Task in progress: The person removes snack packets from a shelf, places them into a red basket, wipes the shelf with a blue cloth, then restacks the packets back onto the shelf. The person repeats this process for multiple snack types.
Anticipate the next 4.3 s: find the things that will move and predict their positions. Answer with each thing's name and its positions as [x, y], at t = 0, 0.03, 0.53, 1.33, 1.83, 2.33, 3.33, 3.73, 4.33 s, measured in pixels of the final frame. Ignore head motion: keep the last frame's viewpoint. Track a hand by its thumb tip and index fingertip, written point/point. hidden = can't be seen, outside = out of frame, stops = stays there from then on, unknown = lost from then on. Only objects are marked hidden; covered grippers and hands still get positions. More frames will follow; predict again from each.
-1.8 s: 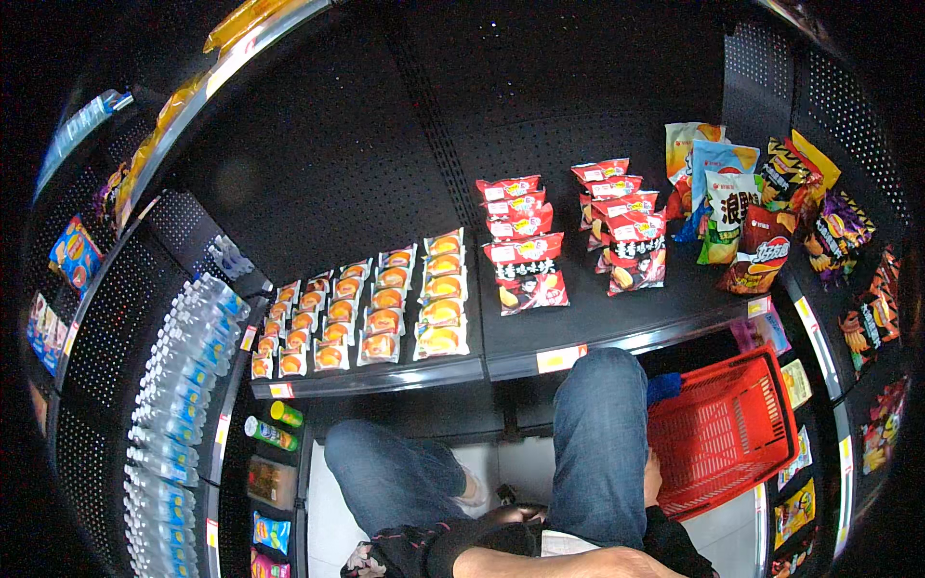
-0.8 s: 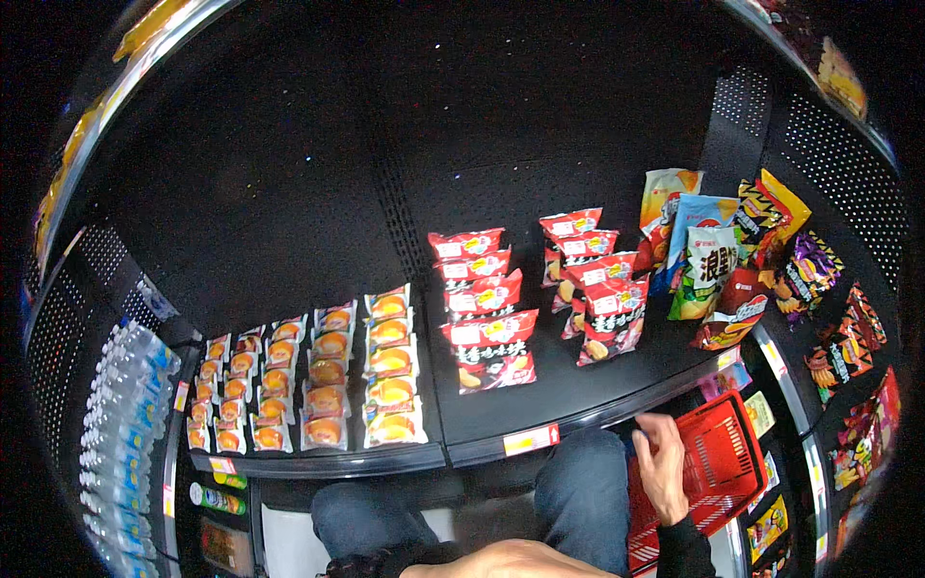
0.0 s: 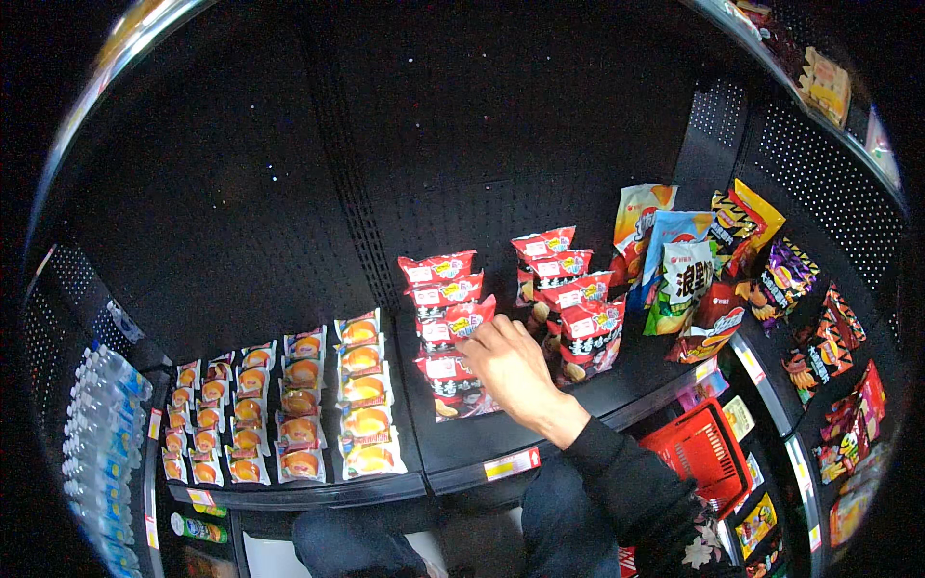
red and black snack packet: [460, 386] [460, 385] [577, 395] [650, 522] [619, 537] hidden hidden [641, 536] [641, 536]
red and black snack packet: [452, 328] [452, 328] [452, 328] [452, 328] [452, 328] [452, 328] [459, 347] [631, 409] [658, 500]
right hand: [476, 363]/[462, 342] [476, 363]/[464, 345] [638, 360]/[639, 353] [659, 518]/[666, 505] [634, 531]/[637, 531] [632, 454]/[639, 438] [476, 343]/[474, 334] [676, 383]/[676, 375] [677, 493]/[678, 493]

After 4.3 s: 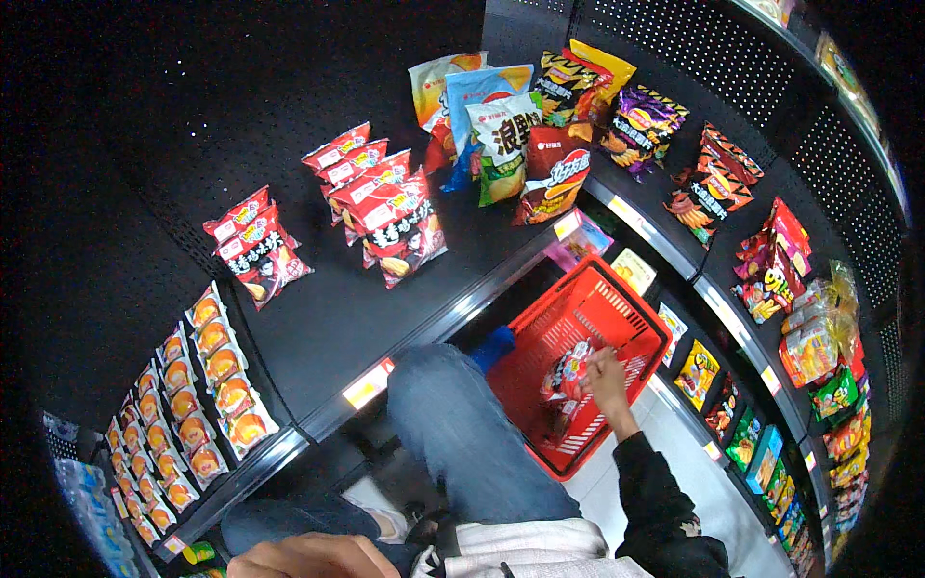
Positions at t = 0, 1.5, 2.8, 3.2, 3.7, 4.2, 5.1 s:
red and black snack packet: [264, 259] [264, 259] [495, 264] [555, 342] [526, 385] [520, 393] hidden
left hand: outside outside outside outside/[424, 570] [371, 493]/[380, 519] [317, 467]/[345, 498] outside
right hand: [588, 361]/[589, 362] [313, 262]/[300, 249] [552, 222]/[546, 209] [588, 328]/[582, 308] [538, 374]/[538, 365] [525, 379]/[529, 379] [297, 251]/[279, 232]

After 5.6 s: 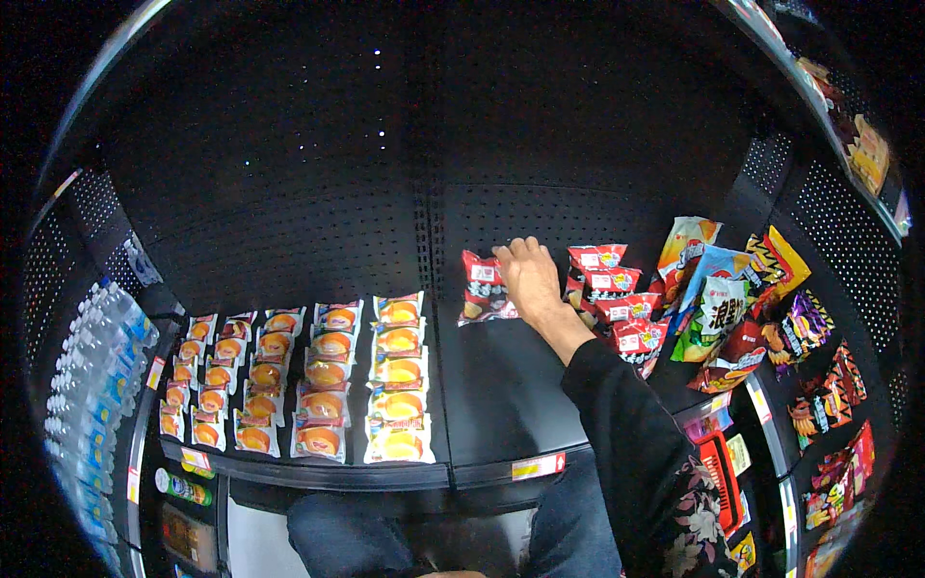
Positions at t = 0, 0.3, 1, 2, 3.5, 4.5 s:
red and black snack packet: [488, 288] [515, 310] [680, 489] hidden hidden hidden
red and black snack packet: [639, 347] [639, 347] [639, 347] [639, 347] [713, 478] [657, 534]
right hand: [508, 267]/[499, 249] [548, 284]/[544, 277] [711, 476]/[713, 455] [642, 475]/[641, 472] [741, 469]/[744, 459] [677, 527]/[686, 524]

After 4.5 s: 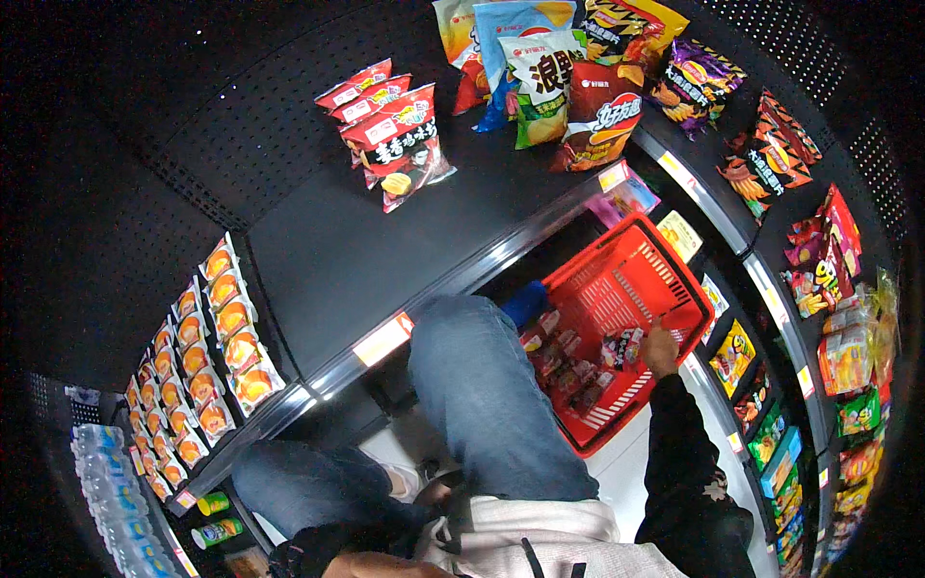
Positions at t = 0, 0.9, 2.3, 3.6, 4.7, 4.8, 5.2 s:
red and black snack packet: [400, 149] [377, 156] [614, 339] hidden [613, 337] stops
red and black snack packet: [371, 100] [371, 100] [371, 100] [356, 132] [628, 266] [628, 283] [596, 306]
left hand: outside outside outside outside [409, 535]/[426, 524] [428, 468]/[447, 457] [483, 389]/[488, 359]
right hand: [644, 334]/[653, 328] [412, 111]/[385, 97] [634, 323]/[640, 317] [407, 109]/[377, 86] [657, 254]/[656, 227] [649, 269]/[648, 243] [603, 301]/[610, 286]

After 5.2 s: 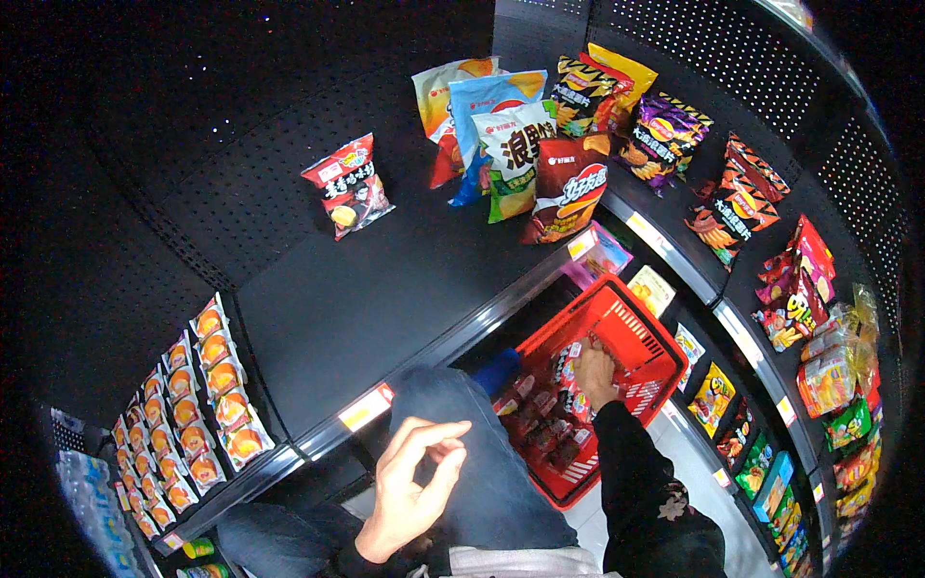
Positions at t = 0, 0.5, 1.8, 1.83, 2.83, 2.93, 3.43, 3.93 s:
red and black snack packet: [569, 367] [551, 361] hidden hidden hidden hidden hidden hidden
red and black snack packet: [348, 186] [348, 186] [499, 272] [523, 286] [581, 397] [581, 397] hidden hidden
blue cloth: [497, 371] [497, 371] [497, 371] [497, 371] [497, 371] [497, 371] [493, 377] [529, 338]
left hand: [459, 454]/[462, 428] [479, 431]/[483, 421] [474, 427]/[474, 415] [473, 426]/[473, 416] [452, 439]/[456, 429] [453, 438]/[458, 430] stops
right hand: [578, 360]/[584, 345] [563, 303]/[562, 290] [546, 208]/[545, 196] [575, 230]/[573, 215] [607, 372]/[616, 357] [585, 367]/[590, 355] [503, 365]/[518, 361] [548, 319]/[548, 309]

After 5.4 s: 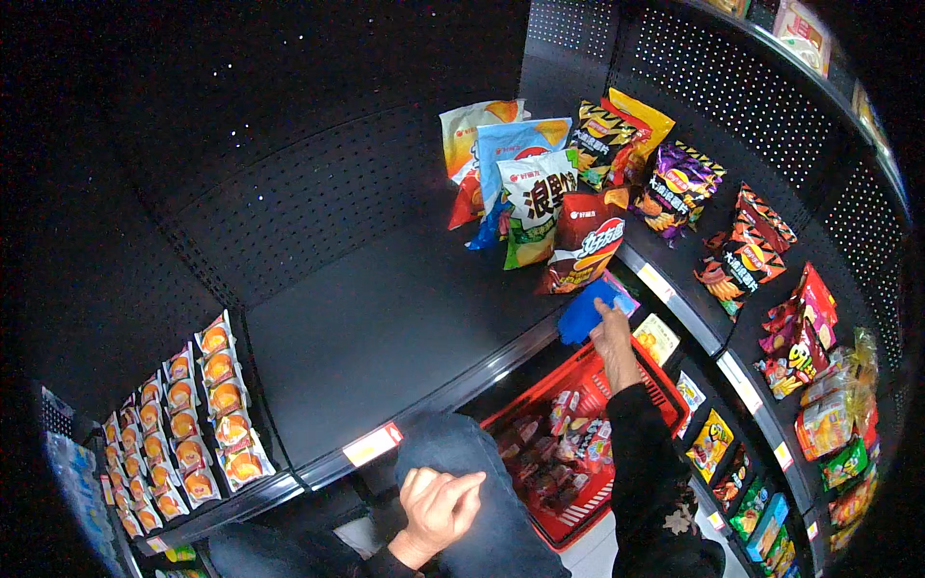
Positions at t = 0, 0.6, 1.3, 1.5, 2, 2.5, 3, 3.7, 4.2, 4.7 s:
blue cloth: [590, 311] [466, 388] [311, 479] [296, 456] [280, 447] [262, 416] [250, 355] [328, 275] [427, 243] [482, 286]
left hand: [471, 486]/[479, 476] [490, 495]/[492, 484] [526, 543]/[525, 530] [525, 544]/[527, 530] [516, 539]/[519, 529] [511, 538]/[504, 533] [506, 532]/[500, 524] [490, 542]/[487, 536] [487, 538]/[485, 535] [488, 533]/[487, 532]
right hand: [594, 296]/[606, 290] [471, 375]/[473, 372] [324, 450]/[328, 445] [315, 409]/[316, 407] [316, 413]/[303, 372] [315, 436]/[299, 411] [294, 379]/[273, 357] [354, 300]/[344, 279] [451, 270]/[441, 250] [525, 323]/[507, 297]

